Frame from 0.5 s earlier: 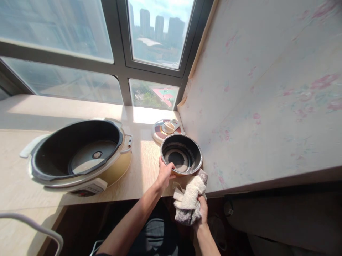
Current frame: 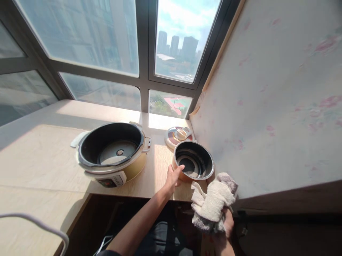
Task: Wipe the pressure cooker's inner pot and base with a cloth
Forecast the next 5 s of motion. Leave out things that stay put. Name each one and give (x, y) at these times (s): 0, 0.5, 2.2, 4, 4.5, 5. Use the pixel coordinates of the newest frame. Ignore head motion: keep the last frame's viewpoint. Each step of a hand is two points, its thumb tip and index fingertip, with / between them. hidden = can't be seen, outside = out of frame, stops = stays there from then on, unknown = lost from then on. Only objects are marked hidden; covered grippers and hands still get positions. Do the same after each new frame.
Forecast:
white and gray cloth: (214, 203) (183, 188) (124, 135) (119, 138) (109, 149) (120, 154)
pressure cooker base: (112, 154) (112, 154) (119, 155) (116, 155) stops
left hand: (183, 166)/(175, 163) (171, 200)/(173, 176) (122, 134)/(122, 130) (125, 141)/(125, 146) (107, 147)/(113, 147) (110, 162)/(120, 157)
right hand: (220, 203)/(218, 205) (184, 192)/(177, 190) (136, 129)/(139, 127) (139, 135)/(139, 127) stops

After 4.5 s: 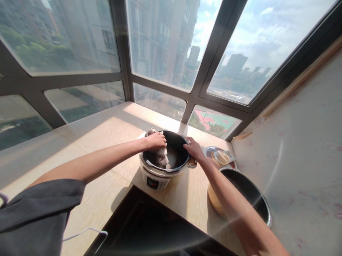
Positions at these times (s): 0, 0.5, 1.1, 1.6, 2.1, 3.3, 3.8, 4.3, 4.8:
white and gray cloth: (159, 151) (171, 160) (185, 153) (160, 159) (147, 125) (180, 170) (198, 164) (259, 218) (222, 173)
left hand: (158, 149)/(162, 150) (163, 165)/(169, 163) (180, 158)/(182, 156) (157, 155)/(167, 153) (147, 127)/(145, 124) (175, 170)/(181, 159) (195, 169)/(204, 161) (251, 215)/(267, 197) (187, 178)/(184, 153)
right hand: (185, 145)/(185, 138) (185, 145)/(186, 138) (185, 145)/(186, 139) (185, 145)/(186, 138) (185, 146)/(187, 139) (194, 136)/(188, 139) (211, 150)/(203, 147) unknown

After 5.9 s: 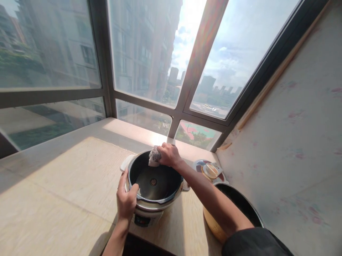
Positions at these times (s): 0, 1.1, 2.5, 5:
white and gray cloth: (155, 156) (163, 150) (188, 162) (179, 241)
left hand: (137, 182)/(128, 169) (138, 183)/(129, 168) (139, 181)/(132, 166) (119, 191)/(125, 181)
right hand: (160, 156)/(160, 151) (166, 152)/(169, 143) (196, 169)/(196, 167) (183, 250)/(190, 215)

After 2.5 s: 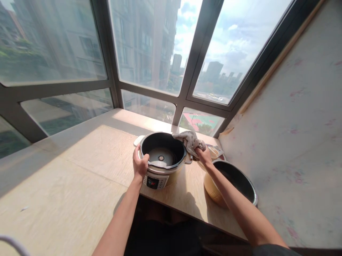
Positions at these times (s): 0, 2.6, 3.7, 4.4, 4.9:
white and gray cloth: (190, 142) (181, 196) (125, 192) (130, 151) (128, 162)
left hand: (148, 155)/(141, 144) (133, 160)/(137, 154) (120, 187)/(120, 184) (134, 148)/(134, 147) unknown
right hand: (196, 147)/(197, 146) (184, 200)/(190, 180) (166, 201)/(166, 170) (183, 151)/(186, 147) (184, 151)/(186, 147)

